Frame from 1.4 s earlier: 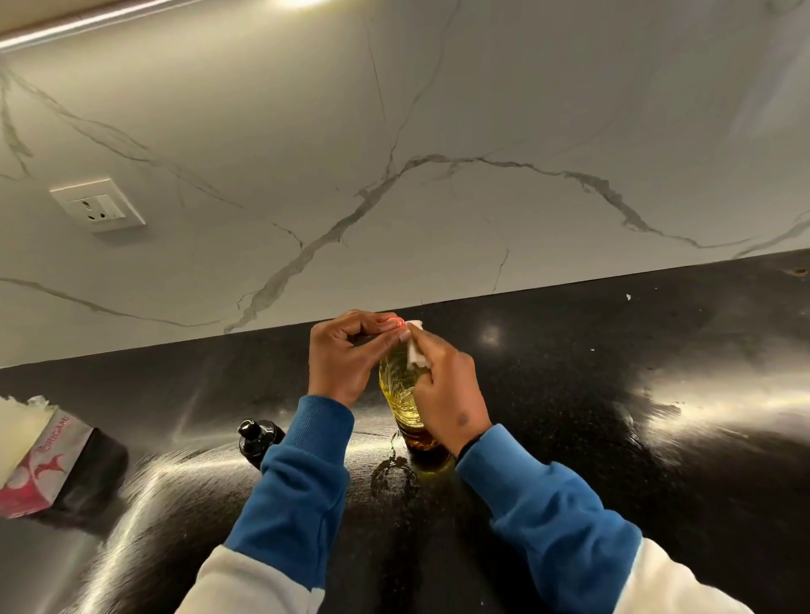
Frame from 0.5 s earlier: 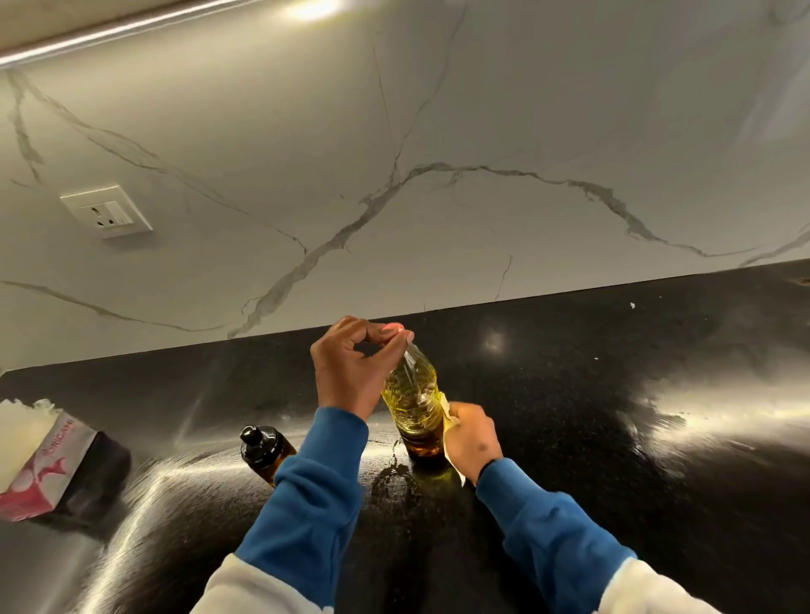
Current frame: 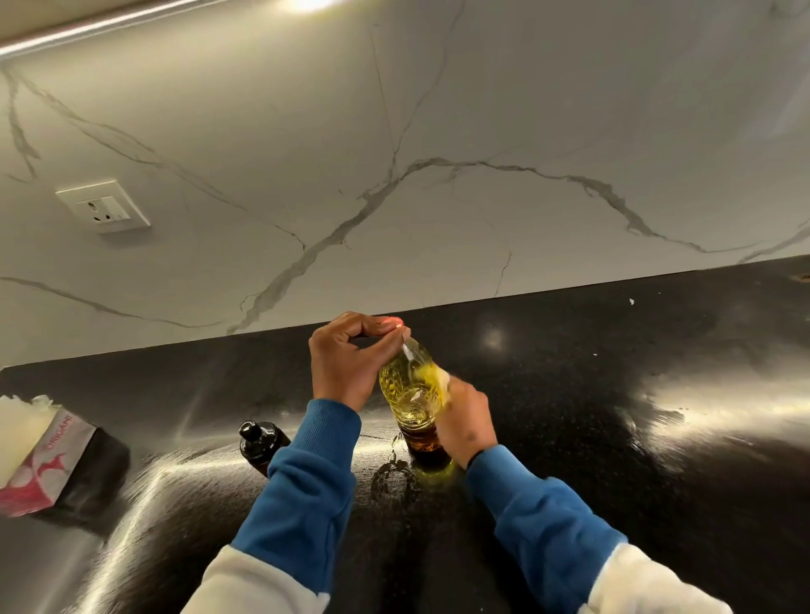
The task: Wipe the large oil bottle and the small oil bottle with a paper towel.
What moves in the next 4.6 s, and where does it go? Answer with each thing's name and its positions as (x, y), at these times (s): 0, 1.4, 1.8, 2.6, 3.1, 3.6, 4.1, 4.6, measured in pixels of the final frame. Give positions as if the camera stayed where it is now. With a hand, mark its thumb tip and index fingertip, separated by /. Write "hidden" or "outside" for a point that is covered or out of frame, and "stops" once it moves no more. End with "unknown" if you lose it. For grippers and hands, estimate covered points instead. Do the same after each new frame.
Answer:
oil-stained white paper towel: (442, 384) (446, 401) (424, 343) (446, 392) (424, 354) (424, 349) (444, 405) (441, 416)
left hand: (405, 333)/(396, 326) (416, 320)/(400, 331) (414, 332)/(402, 324) (415, 331)/(402, 327) (416, 322)/(403, 334) (415, 333)/(399, 329) (415, 337)/(402, 330) (409, 329)/(392, 345)
right hand: (447, 393)/(422, 386) (453, 412)/(433, 418) (430, 353)/(402, 321) (450, 403)/(433, 409) (432, 368)/(404, 346) (428, 351)/(403, 345) (448, 410)/(432, 423) (446, 426)/(431, 436)

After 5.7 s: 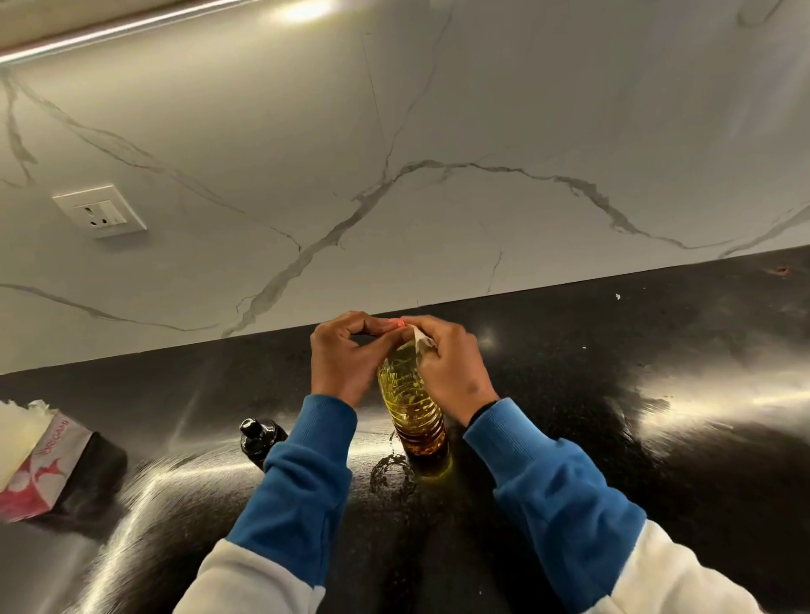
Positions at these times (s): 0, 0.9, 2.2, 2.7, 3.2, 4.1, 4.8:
large clear oil bottle with red cap: (409, 392) (412, 393) (403, 388) (338, 321) (255, 294) (204, 316) (191, 305)
oil-stained white paper towel: (421, 342) (445, 401) (443, 411) (404, 352) (358, 411) (339, 403) (283, 342)
left hand: (410, 332)/(396, 326) (410, 345)/(393, 332) (436, 412)/(397, 378) (383, 324)/(343, 309) (255, 279)/(267, 261) (256, 320)/(210, 291) (220, 293)/(207, 286)
right hand: (422, 346)/(395, 322) (450, 409)/(440, 424) (451, 425)/(432, 429) (403, 376)/(400, 339) (354, 338)/(327, 349) (337, 390)/(304, 376) (288, 358)/(270, 321)

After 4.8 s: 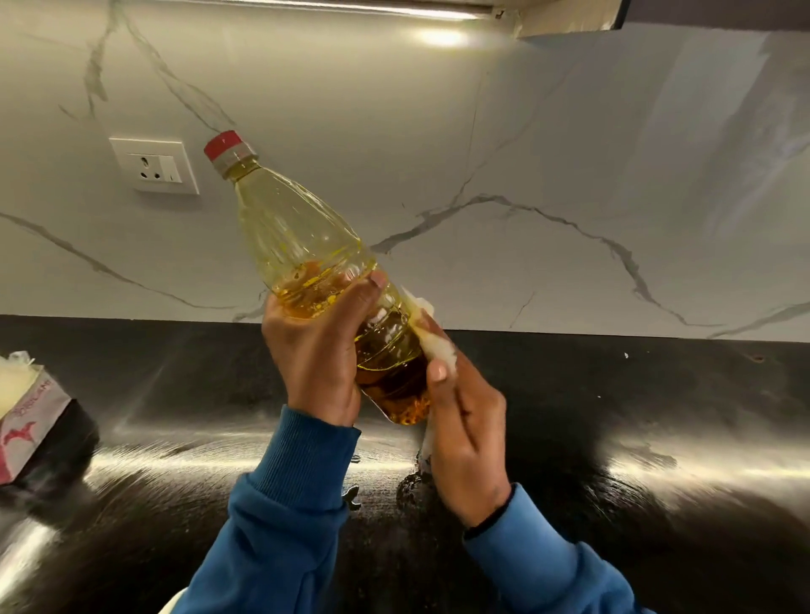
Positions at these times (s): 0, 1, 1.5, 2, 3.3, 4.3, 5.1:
large clear oil bottle with red cap: (329, 286) (329, 296) (321, 278) (356, 256) (314, 253) (372, 256) (393, 252)
oil-stained white paper towel: (433, 342) (440, 350) (426, 386) (401, 374) (419, 344) (427, 345) (458, 367)
left hand: (378, 281)/(335, 270) (368, 284)/(314, 267) (360, 264)/(302, 259) (358, 219)/(365, 232) (374, 239)/(290, 247) (424, 290)/(389, 266) (436, 299)/(390, 251)
right hand: (441, 358)/(418, 319) (442, 334)/(410, 337) (452, 355)/(418, 357) (409, 360)/(379, 360) (419, 352)/(415, 315) (436, 335)/(416, 321) (469, 336)/(431, 341)

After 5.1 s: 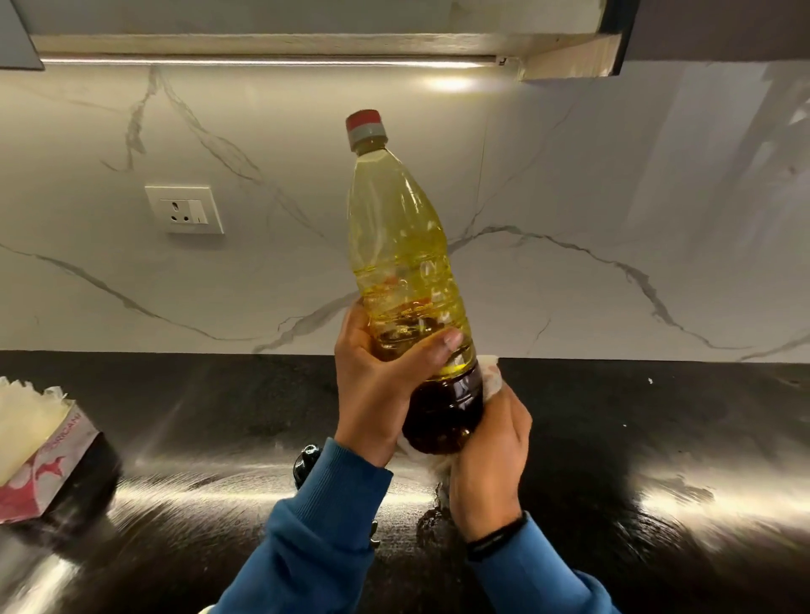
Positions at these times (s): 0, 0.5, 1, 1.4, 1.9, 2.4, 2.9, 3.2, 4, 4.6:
large clear oil bottle with red cap: (408, 289) (414, 284) (412, 283) (414, 287) (398, 285) (412, 302) (393, 304) (384, 301) (411, 302) (442, 317)
oil-stained white paper towel: (475, 400) (445, 461) (469, 378) (444, 470) (477, 366) (476, 363) (472, 414) (437, 485) (457, 428) (487, 447)
left hand: (451, 334)/(405, 287) (451, 343)/(413, 285) (468, 337)/(416, 296) (447, 343)/(422, 299) (448, 335)/(413, 294) (459, 345)/(414, 298) (432, 350)/(421, 306) (431, 335)/(409, 295) (468, 357)/(398, 286) (497, 362)/(432, 308)
right hand: (485, 368)/(447, 374) (464, 362)/(417, 364) (479, 367)/(441, 374) (462, 356)/(411, 359) (472, 345)/(426, 370) (481, 345)/(439, 378) (458, 346)/(417, 382) (446, 365)/(389, 377) (487, 387)/(450, 377) (504, 414)/(479, 426)

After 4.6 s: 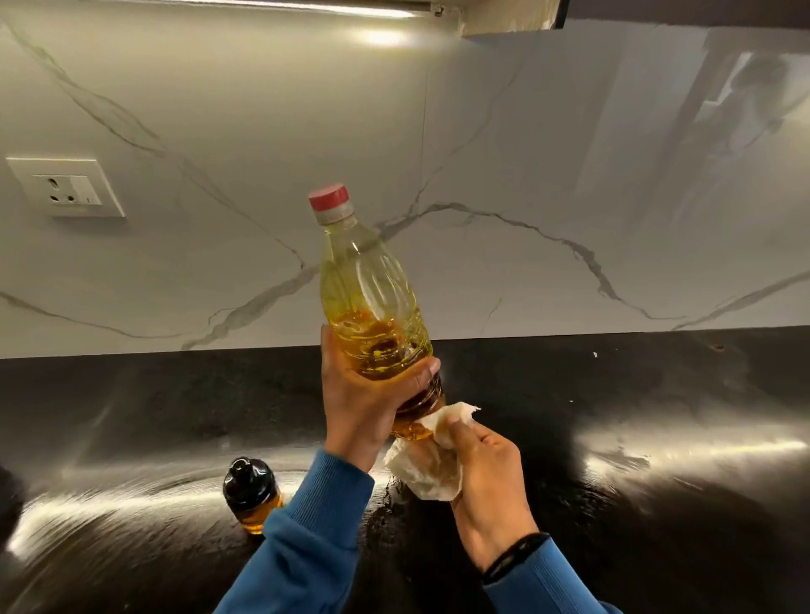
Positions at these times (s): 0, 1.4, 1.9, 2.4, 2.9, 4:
large clear oil bottle with red cap: (375, 317) (458, 367) stops
small amber oil bottle with black cap: (254, 496) (254, 496) (254, 496) (254, 496) (254, 496) (231, 428)
oil-stained white paper towel: (430, 453) (476, 414) (453, 441) (366, 481) (289, 474) (269, 421)
left hand: (436, 366)/(365, 305) (482, 397)/(436, 363) (446, 422)/(417, 395) (344, 460)/(328, 447) (281, 501)/(208, 492) (278, 446)/(200, 387)
right hand: (448, 416)/(422, 432) (480, 412)/(464, 400) (461, 430)/(445, 424) (371, 456)/(353, 465) (296, 448)/(276, 458) (259, 404)/(247, 413)

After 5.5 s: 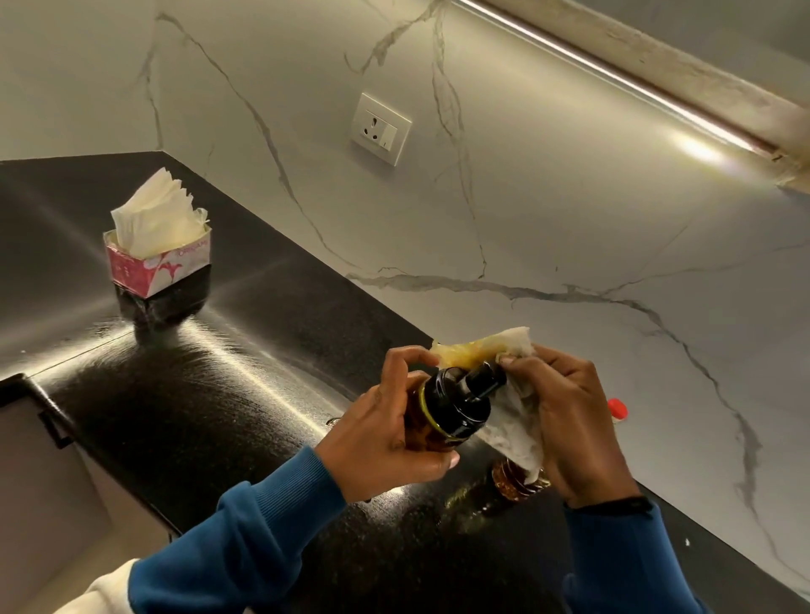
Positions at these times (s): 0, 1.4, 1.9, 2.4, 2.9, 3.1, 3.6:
small amber oil bottle with black cap: (447, 406) (447, 399) (433, 400) (437, 404) (434, 394) (429, 392) (426, 381)
oil-stained white paper towel: (501, 386) (510, 344) (471, 340) (450, 335) (542, 377) (472, 360) (477, 374)
left hand: (451, 449)/(434, 359) (464, 439)/(460, 351) (461, 432)/(455, 349) (455, 440)/(466, 353) (447, 429)/(449, 345) (452, 425)/(445, 338) (447, 408)/(440, 326)
right hand: (501, 355)/(483, 364) (526, 344)/(498, 367) (474, 384)/(476, 336) (473, 369)/(456, 342) (570, 399)/(567, 367) (482, 376)/(477, 354) (459, 399)/(465, 373)

